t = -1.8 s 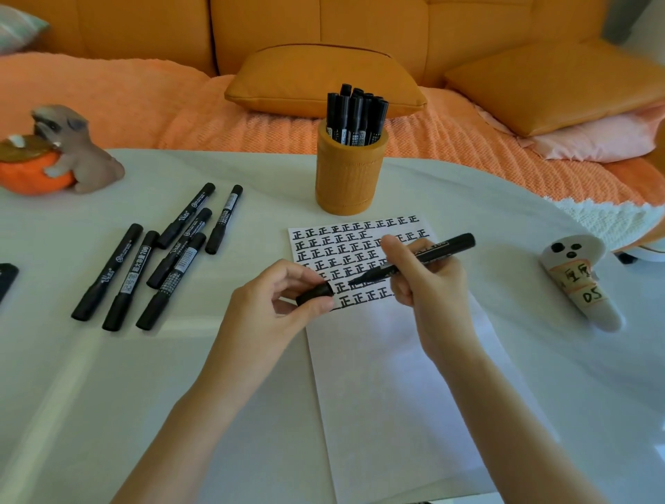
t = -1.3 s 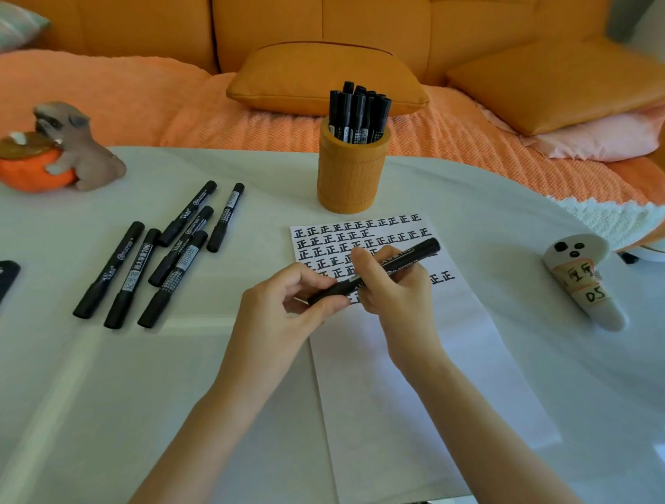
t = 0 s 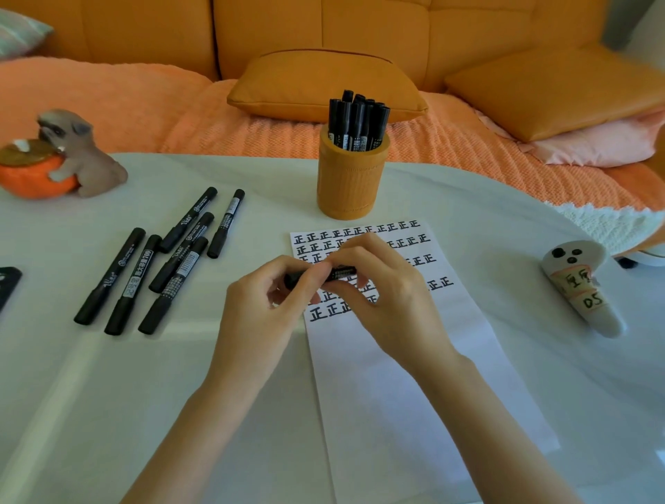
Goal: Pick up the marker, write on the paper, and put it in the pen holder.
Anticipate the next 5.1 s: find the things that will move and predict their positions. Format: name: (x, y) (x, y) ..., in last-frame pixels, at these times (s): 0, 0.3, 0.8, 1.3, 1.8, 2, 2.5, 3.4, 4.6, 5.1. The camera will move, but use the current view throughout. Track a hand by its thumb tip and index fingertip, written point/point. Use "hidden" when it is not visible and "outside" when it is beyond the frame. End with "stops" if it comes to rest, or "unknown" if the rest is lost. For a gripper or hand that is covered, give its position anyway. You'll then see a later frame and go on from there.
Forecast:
black marker: (335, 273) (379, 161) (360, 104) (359, 125) hidden hidden hidden hidden hidden hidden
black marker: (175, 285) (175, 285) (175, 285) (175, 285) (175, 285) (175, 285) (195, 279) (312, 292) (321, 294) (375, 288)
left hand: (327, 261)/(324, 284) (312, 254)/(323, 269) (303, 264)/(315, 268) (295, 265)/(304, 265) (215, 277)/(221, 256) (197, 286)/(200, 262) (191, 297)/(203, 272) (300, 307)/(309, 313) (311, 305)/(321, 321) (295, 324)/(300, 303)
right hand: (330, 274)/(329, 263) (375, 160)/(394, 132) (363, 106)/(372, 59) (354, 134)/(360, 91) (361, 237)/(348, 223) (361, 258)/(345, 244) (364, 272)/(348, 260) (327, 265)/(324, 282) (333, 264)/(335, 282) (351, 278)/(344, 285)

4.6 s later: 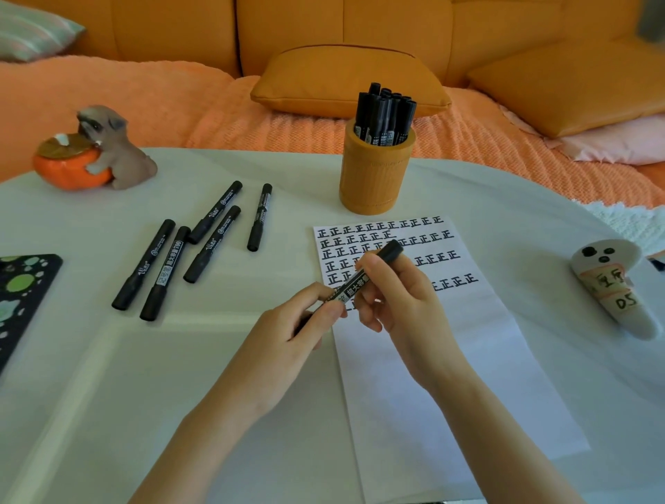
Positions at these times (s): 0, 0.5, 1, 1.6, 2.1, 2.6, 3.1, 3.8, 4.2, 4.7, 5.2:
black marker: (351, 286) (404, 281) (398, 295) stops
left hand: (341, 297)/(349, 312) (321, 315)/(328, 295) (331, 335)/(327, 321) stops
right hand: (361, 257)/(363, 275) (378, 271)/(371, 278) (361, 286)/(373, 313) (356, 288)/(371, 312) (366, 288)/(379, 314) (361, 291)/(378, 313) (365, 291)/(378, 315) (361, 289)/(380, 317) (357, 293)/(371, 312) (360, 295)/(373, 312) (363, 294)/(382, 313)

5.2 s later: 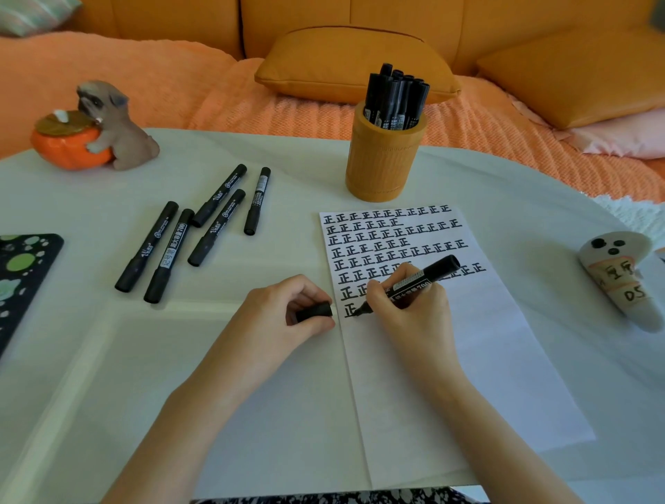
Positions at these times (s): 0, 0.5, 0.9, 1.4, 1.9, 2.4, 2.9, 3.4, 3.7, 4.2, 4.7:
black marker: (408, 286) (413, 285) (440, 262) (416, 270) (398, 272) (381, 263) (360, 259) (441, 91) (434, 54) (401, 93) (394, 97)
left hand: (336, 321)/(332, 305) (336, 321)/(334, 306) (340, 299)/(342, 282) (363, 304)/(349, 288) (369, 305)/(365, 291) (352, 278)/(357, 264) (349, 250)/(346, 267) (329, 244)/(339, 255) (325, 242)/(337, 251) (320, 240)/(329, 248) (288, 234)/(296, 224)
right hand: (370, 280)/(389, 301) (379, 282)/(395, 295) (414, 233)/(412, 264) (388, 249)/(417, 282) (380, 258)/(400, 289) (375, 235)/(373, 296) (356, 265)/(355, 250) (438, 89)/(469, 63) (440, 59)/(479, 7) (406, 94)/(408, 60) (405, 138)/(407, 108)

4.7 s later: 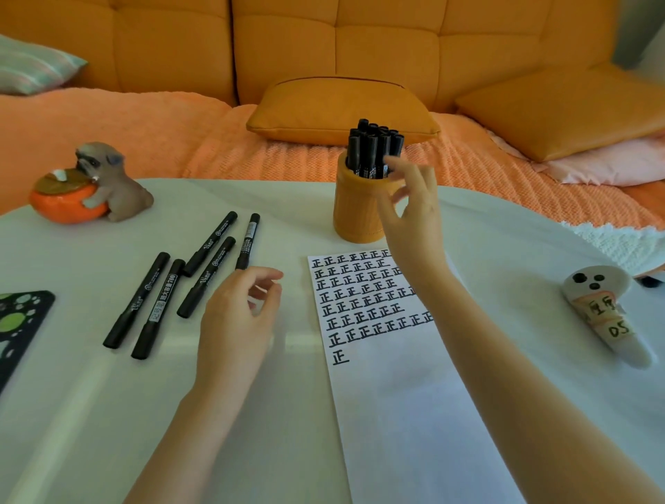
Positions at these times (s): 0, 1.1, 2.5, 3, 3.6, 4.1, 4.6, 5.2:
black marker: (248, 242) (269, 260) (367, 304) (404, 295) (412, 319) (406, 324) stops
left hand: (275, 284)/(282, 274) (255, 280)/(245, 263) (354, 310)/(355, 335) (321, 319)/(344, 306) (322, 338)/(324, 322) (328, 341)/(333, 326) stops
right hand: (384, 188)/(384, 161) (365, 293)/(352, 285) (360, 283)/(350, 320) (406, 280)/(377, 283) (374, 309)/(390, 338) (369, 314)/(385, 336) stops

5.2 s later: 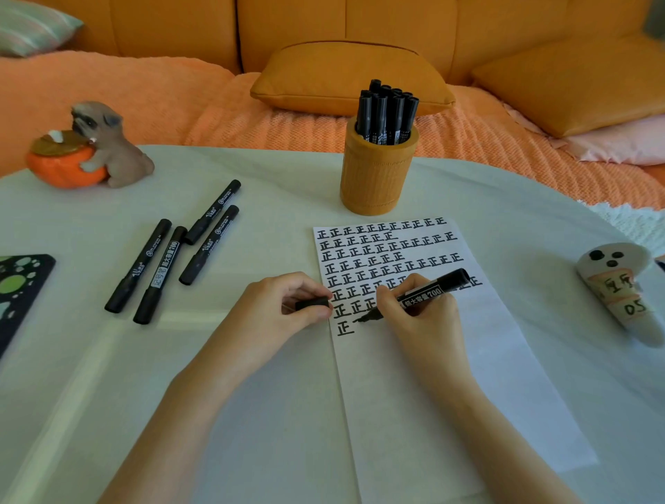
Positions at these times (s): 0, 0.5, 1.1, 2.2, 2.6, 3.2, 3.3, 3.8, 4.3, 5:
black marker: (415, 295) (421, 295) (417, 296) (413, 299) (417, 297) (436, 284) (436, 277) (410, 277) (400, 275) (358, 259)
left hand: (332, 310)/(337, 295) (332, 309)/(338, 295) (332, 308)/(338, 295) (332, 310)/(335, 296) (333, 310)/(336, 296) (336, 308)/(341, 292) (341, 303)/(347, 287) (349, 303)/(342, 283) (365, 300)/(358, 286) (334, 263)/(336, 258)
right hand: (379, 286)/(391, 308) (385, 288)/(398, 309) (382, 287)/(397, 311) (377, 293)/(398, 315) (382, 293)/(402, 311) (393, 270)/(407, 292) (394, 261)/(403, 273) (382, 253)/(396, 287) (381, 264)/(408, 286) (367, 248)/(383, 282)

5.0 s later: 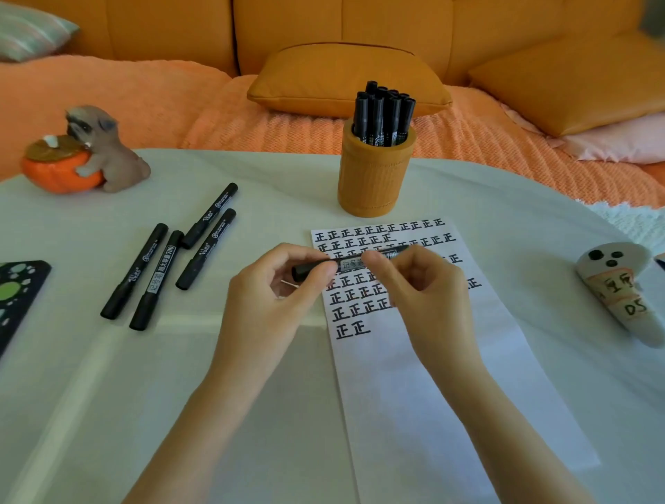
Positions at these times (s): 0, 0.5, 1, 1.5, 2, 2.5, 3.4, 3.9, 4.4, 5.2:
black marker: (355, 262) (366, 240) (425, 105) (400, 107) (396, 116) hidden hidden hidden hidden hidden
black marker: (206, 248) (206, 248) (206, 248) (206, 248) (206, 248) (206, 248) (310, 241) (355, 280) (371, 274) (371, 278)
left hand: (332, 266)/(333, 261) (337, 251)/(338, 259) (321, 254)/(329, 260) (308, 254)/(318, 258) (296, 254)/(306, 254) (237, 257)/(241, 238) (286, 269)/(287, 251) (343, 295)/(351, 295) (356, 284)/(353, 312) (368, 288)/(359, 300)
right hand: (364, 251)/(381, 285) (361, 250)/(367, 238) (426, 98)/(472, 53) (400, 111)/(412, 66) (400, 126)/(394, 100) (384, 209)/(385, 177) (359, 258)/(353, 254) (355, 260)/(357, 280) (365, 257)/(359, 290) (368, 258)/(367, 287)

